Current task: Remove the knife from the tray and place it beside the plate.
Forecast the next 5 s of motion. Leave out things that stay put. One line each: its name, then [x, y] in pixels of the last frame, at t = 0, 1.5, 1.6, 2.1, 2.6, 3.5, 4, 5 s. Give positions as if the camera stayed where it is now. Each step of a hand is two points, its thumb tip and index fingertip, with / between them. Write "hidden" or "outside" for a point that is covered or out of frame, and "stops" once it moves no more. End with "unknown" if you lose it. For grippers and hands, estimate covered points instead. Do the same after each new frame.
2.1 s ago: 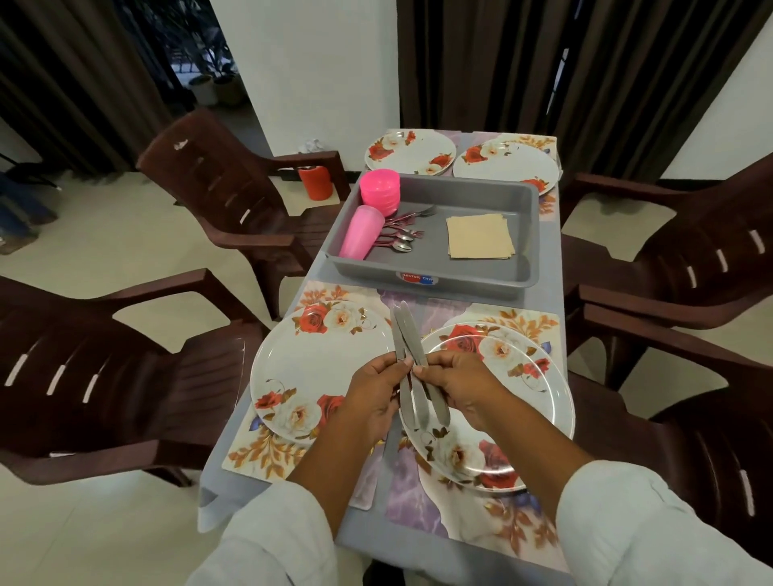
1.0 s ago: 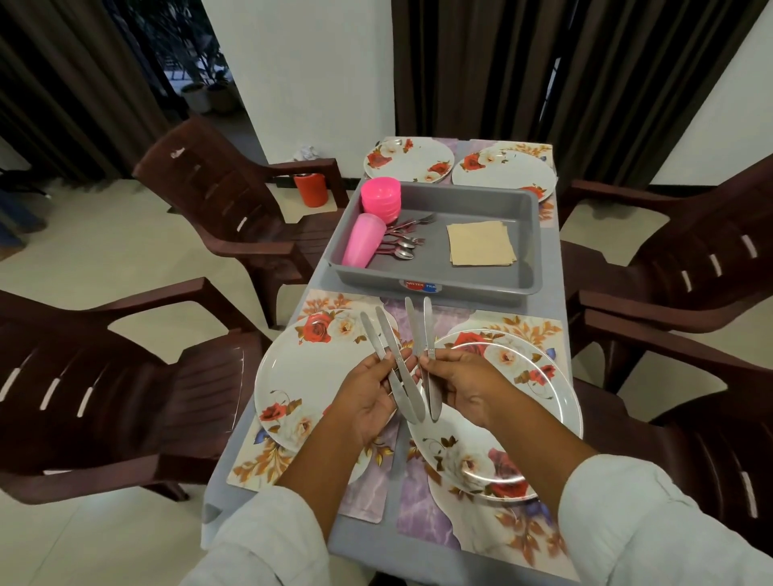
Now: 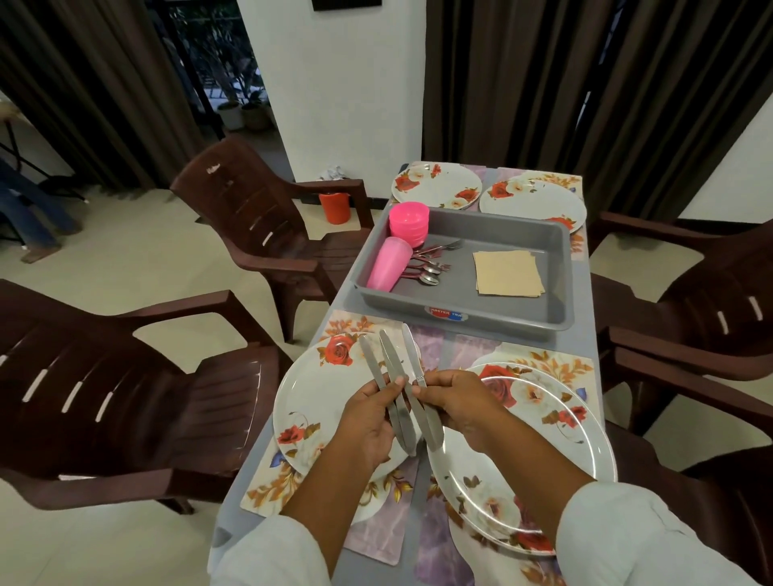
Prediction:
steel table knife: [423, 384] [376, 374] [374, 373] [373, 376] [384, 427] [369, 384] [365, 376] [477, 394]
steel table knife: [409, 388] [343, 391] [340, 390] [338, 395] [356, 437] [291, 408] [295, 398] [389, 427]
steel table knife: [399, 396] [335, 397] [331, 396] [328, 400] [343, 437] [280, 411] [284, 400] [379, 434]
steel table knife: [386, 394] [324, 398] [320, 397] [318, 401] [330, 438] [270, 413] [274, 399] [367, 435]
left hand: [404, 385]/[405, 380] [339, 385]/[341, 382] [336, 383]/[338, 381] [333, 388]/[336, 386] [350, 429]/[355, 424] [287, 401]/[291, 396] [290, 390]/[297, 384] [385, 422]/[391, 420]
right hand: [410, 386]/[410, 385] [371, 375]/[369, 373] [368, 374]/[366, 372] [367, 373]/[364, 376] [380, 426]/[370, 422] [371, 381]/[371, 379] [374, 370]/[369, 367] [488, 389]/[478, 389]

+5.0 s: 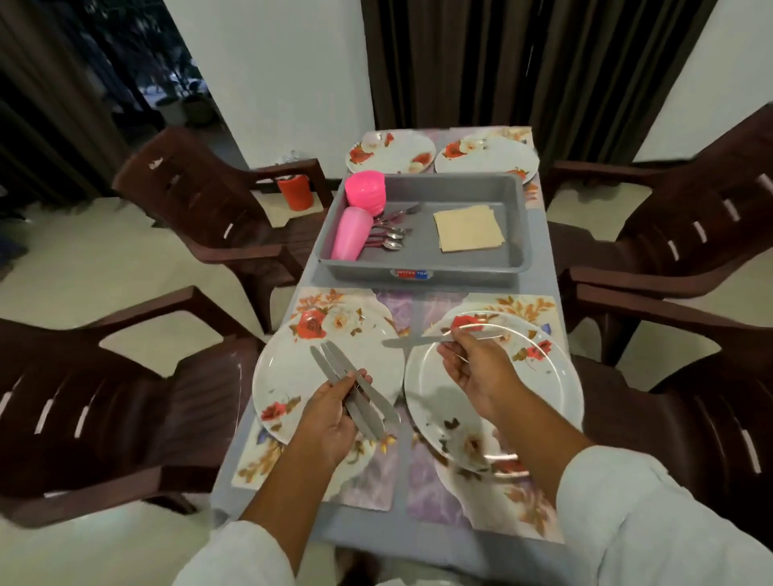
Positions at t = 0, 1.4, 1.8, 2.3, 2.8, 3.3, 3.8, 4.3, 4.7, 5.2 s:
steel table knife: [443, 338] [469, 352] [512, 332] [528, 329] [525, 297] [505, 303] [496, 303] [490, 302] stops
steel table knife: [364, 383] [448, 407] [500, 399] [525, 405] [512, 376] [503, 368] [503, 365] [504, 366] [505, 365] [526, 351]
steel table knife: [354, 391] [436, 413] [494, 408] [520, 415] [507, 385] [498, 376] [498, 373] [501, 375] [501, 374] [519, 360]
steel table knife: [343, 394] [427, 419] [488, 417] [515, 425] [502, 392] [493, 384] [493, 381] [495, 381] [494, 381] [512, 367]
left hand: [358, 379]/[364, 376] [437, 396]/[431, 388] [492, 392]/[488, 388] [517, 397]/[513, 392] [506, 371]/[501, 367] [497, 361]/[487, 362] [497, 360]/[488, 359] [500, 361]/[487, 360] [499, 359]/[486, 361] [521, 346]/[509, 346]
right hand: [452, 332]/[444, 334] [485, 368]/[472, 359] [530, 349]/[522, 344] [535, 332]/[531, 330] [530, 297]/[526, 294] [512, 307]/[509, 301] [505, 304]/[502, 301] [500, 298]/[499, 298] [504, 303]/[499, 301] [522, 322]/[520, 326]

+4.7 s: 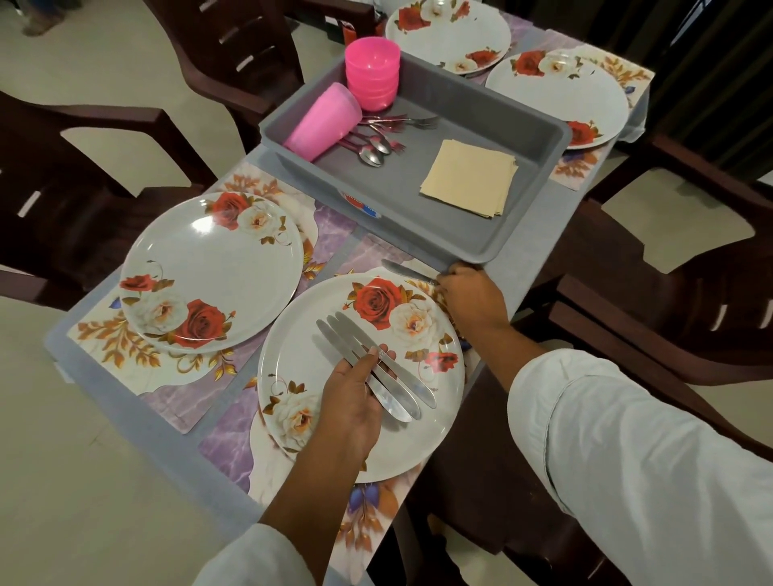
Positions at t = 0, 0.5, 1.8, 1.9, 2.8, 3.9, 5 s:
steel table knife: [386, 360] [415, 361] outside outside outside outside [690, 15]
steel table knife: [376, 367] [400, 363] outside outside outside outside [687, 54]
steel table knife: [364, 371] [388, 367] [758, 579] outside outside outside [690, 59]
left hand: [379, 352]/[374, 344] [407, 351]/[404, 342] outside outside outside outside [689, 45]/[676, 50]
right hand: [446, 290]/[445, 284] [429, 324]/[429, 327] outside outside outside outside [677, 27]/[656, 39]

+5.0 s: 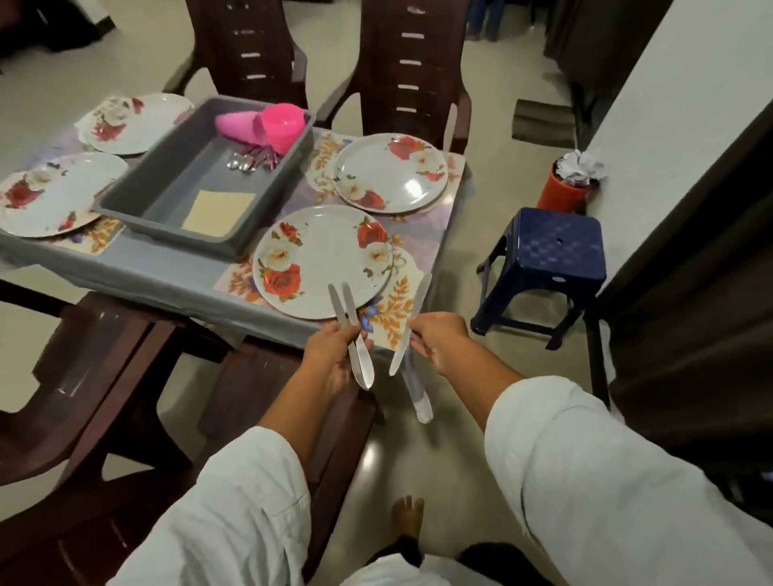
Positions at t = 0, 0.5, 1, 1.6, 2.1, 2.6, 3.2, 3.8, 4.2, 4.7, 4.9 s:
steel table knife: [411, 324] [406, 290] [401, 286] hidden hidden hidden hidden [399, 292] stops
steel table knife: [358, 335] [361, 305] [358, 284] [390, 231] [446, 178] [398, 127] [337, 128] [325, 157] [331, 158] [331, 157] [337, 156]
steel table knife: [347, 336] [352, 308] [349, 286] [382, 245] [416, 207] [382, 186] [354, 168] [355, 157] [357, 146] [356, 146] [356, 138]
left hand: [360, 328]/[364, 324] [362, 301]/[369, 302] [360, 278]/[361, 280] [387, 227]/[390, 231] [409, 193]/[417, 197] [374, 176]/[378, 179] [344, 161]/[346, 164] [344, 152]/[344, 156] [349, 142]/[351, 144] [348, 144]/[349, 146] [350, 133]/[348, 139]
right hand: [411, 325]/[412, 321] [409, 302]/[406, 280] [395, 289]/[406, 291] [384, 225]/[383, 231] [443, 169]/[440, 169] [399, 119]/[393, 122] [344, 119]/[342, 124] [329, 146]/[334, 151] [339, 151]/[341, 153] [338, 146]/[343, 146] [335, 127]/[340, 130]

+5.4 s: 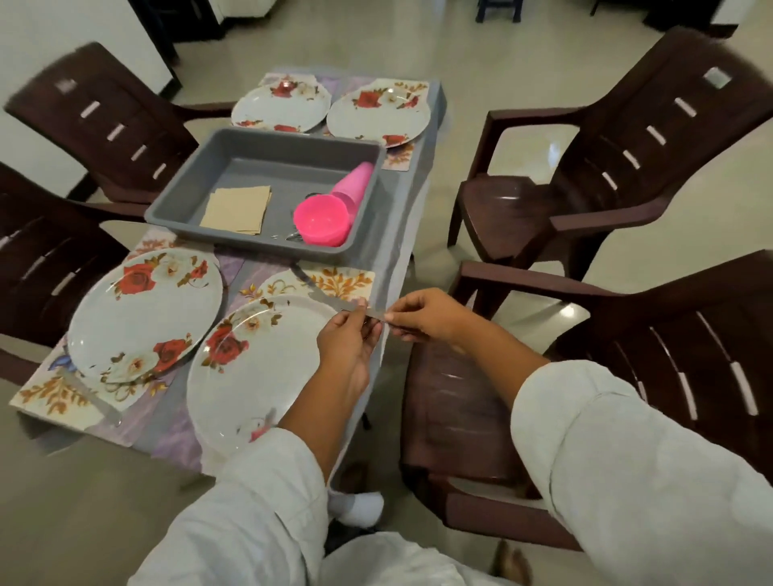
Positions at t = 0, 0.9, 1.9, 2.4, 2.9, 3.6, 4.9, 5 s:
steel table knife: [374, 314] [557, 327] [752, 260] [680, 200] [610, 153] [539, 71] [402, 94] [402, 92]
left hand: [366, 303]/[370, 308] [547, 370]/[551, 377] [706, 283]/[681, 297] [626, 225]/[619, 238] [590, 170]/[580, 180] [538, 79]/[522, 89] [409, 109]/[398, 114] [408, 111]/[397, 115]
right hand: [387, 319]/[388, 322] [558, 311]/[558, 311] [763, 252]/[740, 240] [687, 197]/[670, 193] [613, 150]/[606, 143] [543, 72]/[543, 64] [407, 91]/[403, 93] [408, 88]/[404, 91]

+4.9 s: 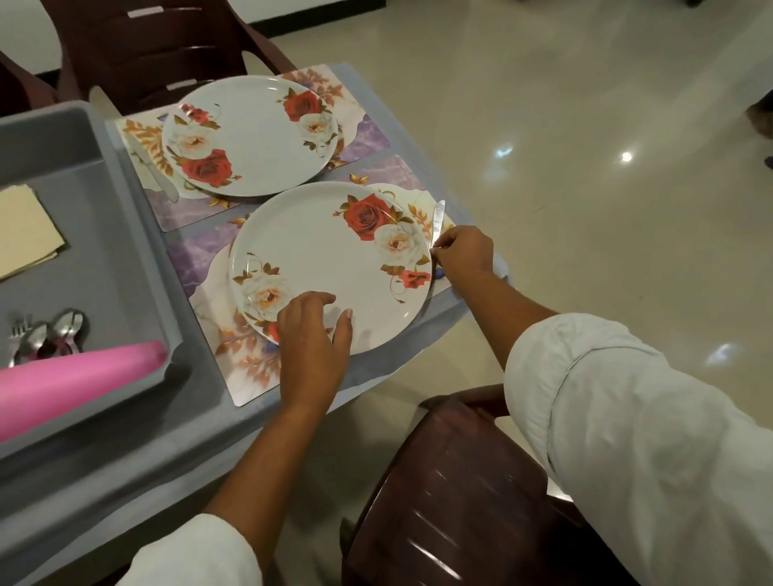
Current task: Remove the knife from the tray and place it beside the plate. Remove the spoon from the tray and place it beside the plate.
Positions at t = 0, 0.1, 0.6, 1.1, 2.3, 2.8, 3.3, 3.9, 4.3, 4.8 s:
bunch of steel spoons: [54, 335] [54, 335] [54, 335] [54, 335] [54, 335] [68, 332] [83, 330] [44, 283] outside [233, 271]
left hand: [350, 310]/[334, 297] [345, 312]/[329, 300] [340, 380]/[319, 355] [361, 561]/[312, 478] [6, 351]/[12, 352] [62, 353]/[46, 353] [101, 341]/[70, 356] [61, 289]/[47, 281] [6, 211]/outside [251, 281]/[241, 281]
right hand: [442, 247]/[437, 244] [442, 246]/[440, 243] [355, 334]/[365, 312] [357, 560]/[374, 461] [65, 342]/[99, 341] [94, 338]/[106, 345] [96, 338]/[97, 338] [67, 295]/[61, 277] outside/[9, 213] [254, 311]/[242, 306]

